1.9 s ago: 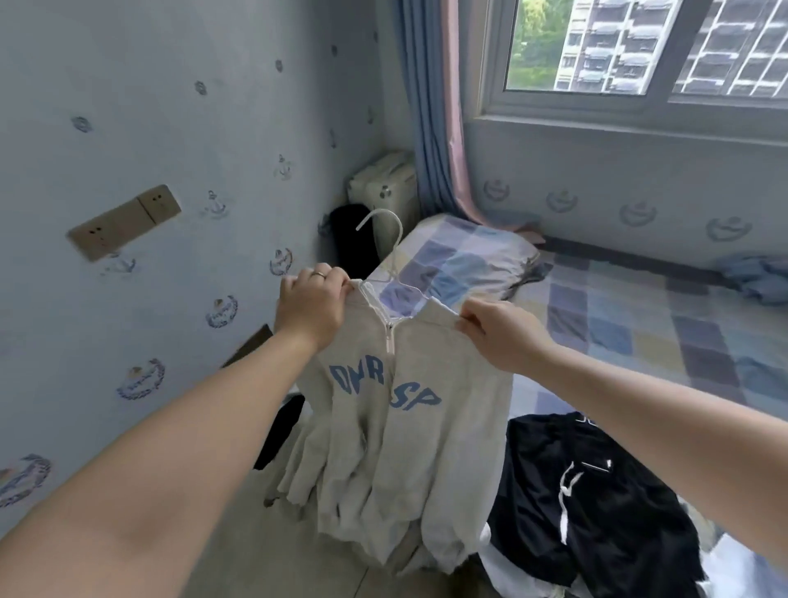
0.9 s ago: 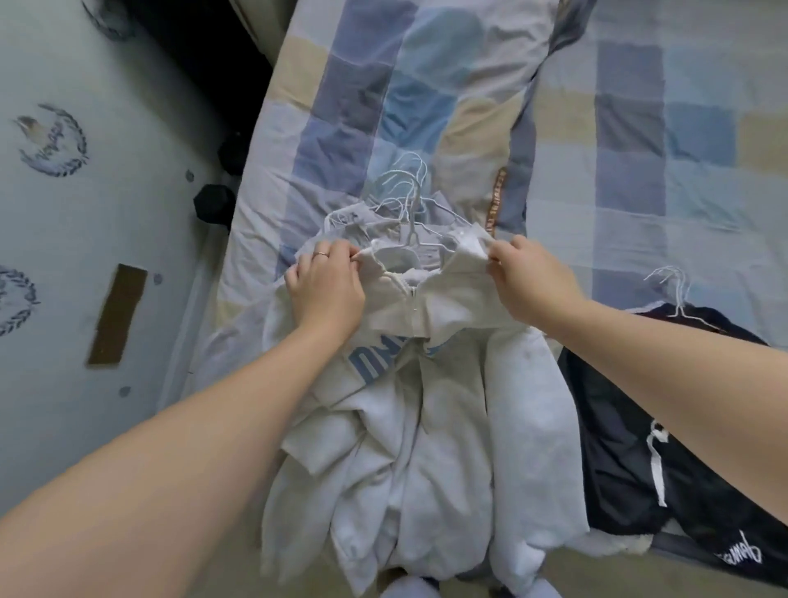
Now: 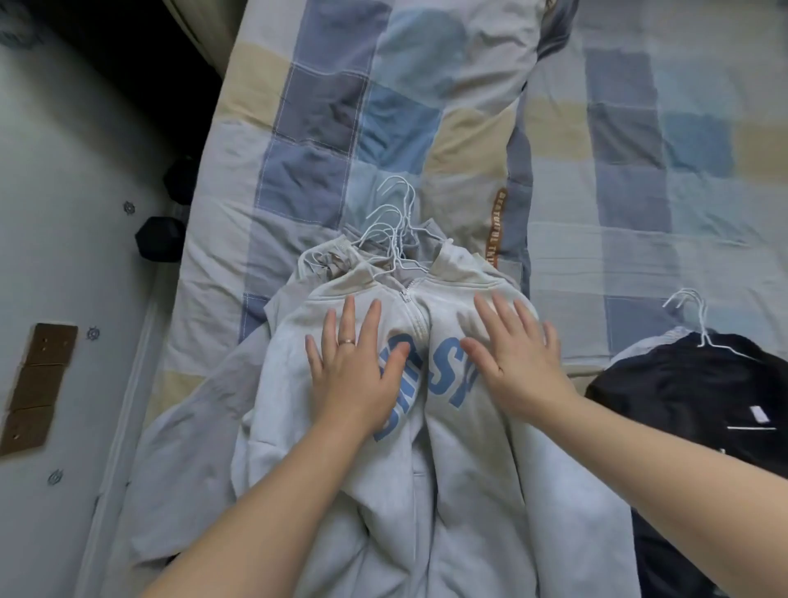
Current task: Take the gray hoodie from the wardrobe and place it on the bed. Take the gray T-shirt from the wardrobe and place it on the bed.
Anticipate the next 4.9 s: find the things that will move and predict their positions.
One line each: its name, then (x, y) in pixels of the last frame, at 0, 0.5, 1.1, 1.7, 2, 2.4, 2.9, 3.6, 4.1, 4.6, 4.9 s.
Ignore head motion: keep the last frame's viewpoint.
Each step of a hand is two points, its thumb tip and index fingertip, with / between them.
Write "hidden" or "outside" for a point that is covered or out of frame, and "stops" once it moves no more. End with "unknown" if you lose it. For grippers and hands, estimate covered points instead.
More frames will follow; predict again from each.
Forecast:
left hand: (399, 339)/(373, 298) (453, 512)/(384, 439) outside unknown
right hand: (469, 338)/(477, 296) (590, 449)/(570, 352) outside unknown

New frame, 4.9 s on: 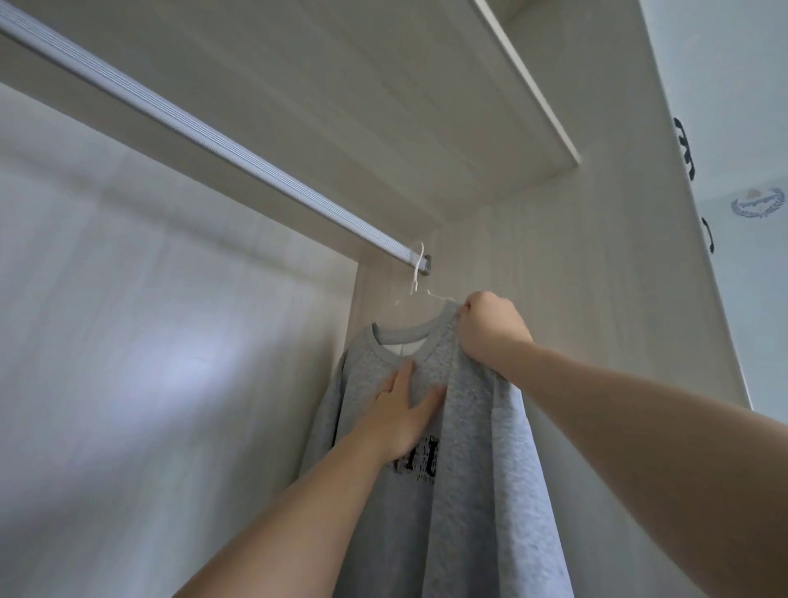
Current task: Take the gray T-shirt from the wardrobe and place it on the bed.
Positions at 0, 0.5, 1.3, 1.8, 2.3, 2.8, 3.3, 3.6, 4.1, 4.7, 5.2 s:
gray HUANQIU T-shirt on a hanger: (425, 475) (491, 499) hidden hidden hidden hidden hidden hidden hidden hidden hidden
left hand: (447, 383)/(411, 356) (452, 336)/(409, 298) outside unknown
right hand: (472, 314)/(470, 323) (562, 282)/(563, 305) unknown

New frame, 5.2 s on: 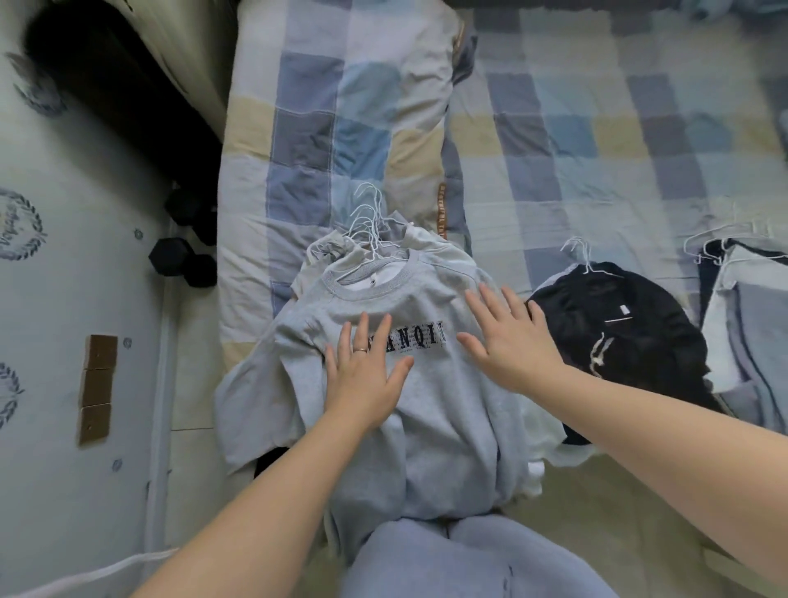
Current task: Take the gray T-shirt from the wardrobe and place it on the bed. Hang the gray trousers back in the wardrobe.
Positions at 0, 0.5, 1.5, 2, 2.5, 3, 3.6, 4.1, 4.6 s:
gray trousers on a hanger: (763, 345) (763, 345) (763, 345) (763, 345) (763, 345) (763, 345) (771, 374) outside outside
left hand: (407, 353)/(385, 312) (557, 429)/(530, 372) outside outside outside outside/(769, 288) (766, 276)/(735, 261) outside outside
right hand: (459, 331)/(469, 288) (649, 460)/(635, 390) outside outside outside outside outside outside outside

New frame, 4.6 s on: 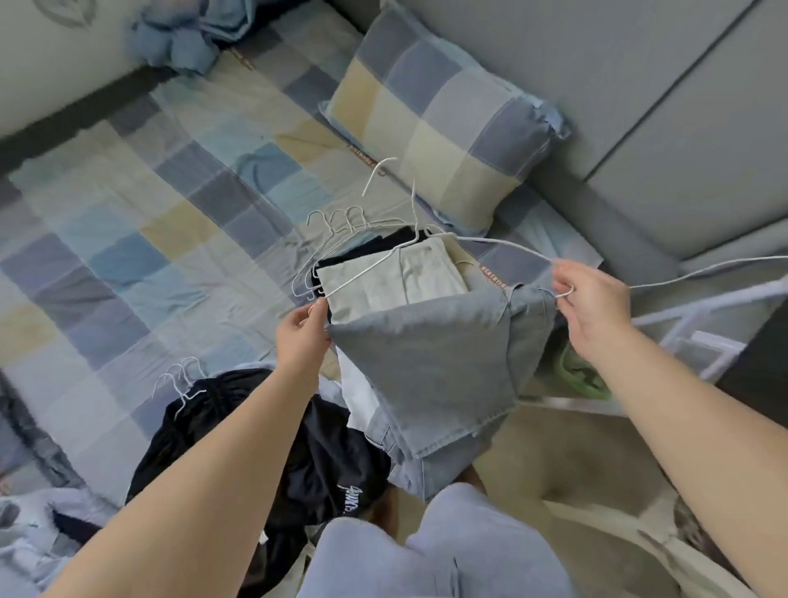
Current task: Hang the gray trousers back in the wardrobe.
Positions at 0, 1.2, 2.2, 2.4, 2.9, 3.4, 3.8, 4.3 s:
gray trousers on a hanger: (437, 370) outside hidden hidden hidden hidden hidden hidden
left hand: (325, 297)/(329, 308) outside unknown

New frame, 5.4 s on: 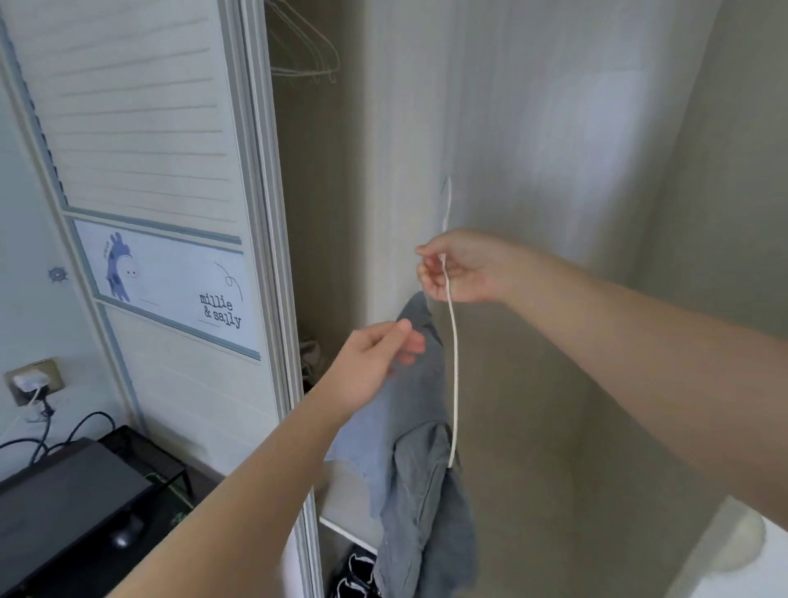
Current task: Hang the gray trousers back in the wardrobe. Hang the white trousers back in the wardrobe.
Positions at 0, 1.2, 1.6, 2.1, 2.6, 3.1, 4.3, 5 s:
gray trousers on a hanger: (412, 450) (374, 156) (372, 102) (358, 109) (333, 117) (350, 121) hidden hidden
left hand: (404, 322)/(421, 345) outside/(344, 16) outside outside (315, 0)/(315, 7) outside unknown
right hand: (413, 257)/(423, 253) outside outside outside outside outside unknown

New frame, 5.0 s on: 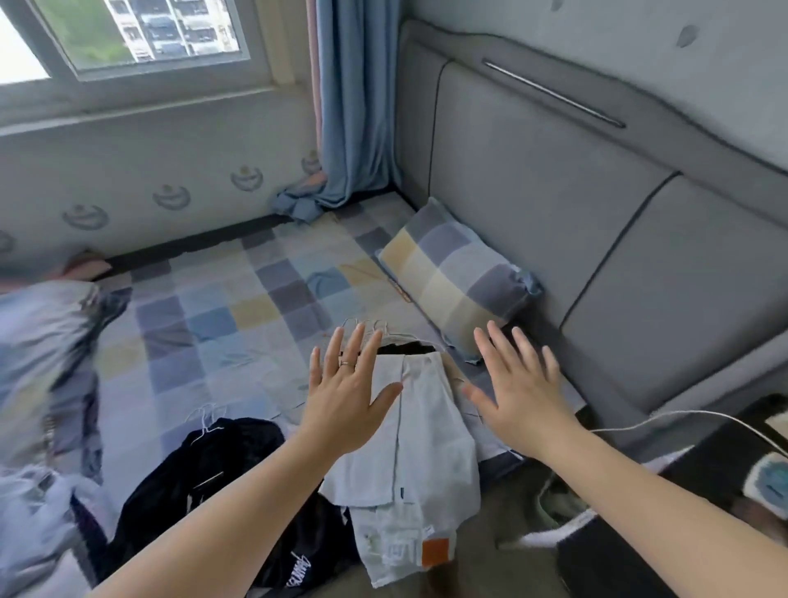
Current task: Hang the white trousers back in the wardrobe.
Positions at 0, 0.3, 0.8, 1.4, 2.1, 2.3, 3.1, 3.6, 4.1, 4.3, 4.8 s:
white trousers on a hanger: (412, 444) (412, 444) (412, 444) (400, 438) (399, 424) (395, 423) (395, 499) outside outside hidden hidden
left hand: (398, 378)/(376, 325) (391, 369)/(369, 339) (372, 367)/(355, 353) (353, 354)/(336, 348) (337, 326)/(331, 332) (329, 325)/(325, 333) (328, 383)/(326, 386) outside unknown
right hand: (470, 380)/(482, 325) (453, 350)/(458, 318) (436, 355)/(447, 344) (426, 348)/(434, 346) (436, 321)/(444, 321) (448, 328)/(450, 325) (526, 555)/(538, 541) outside unknown

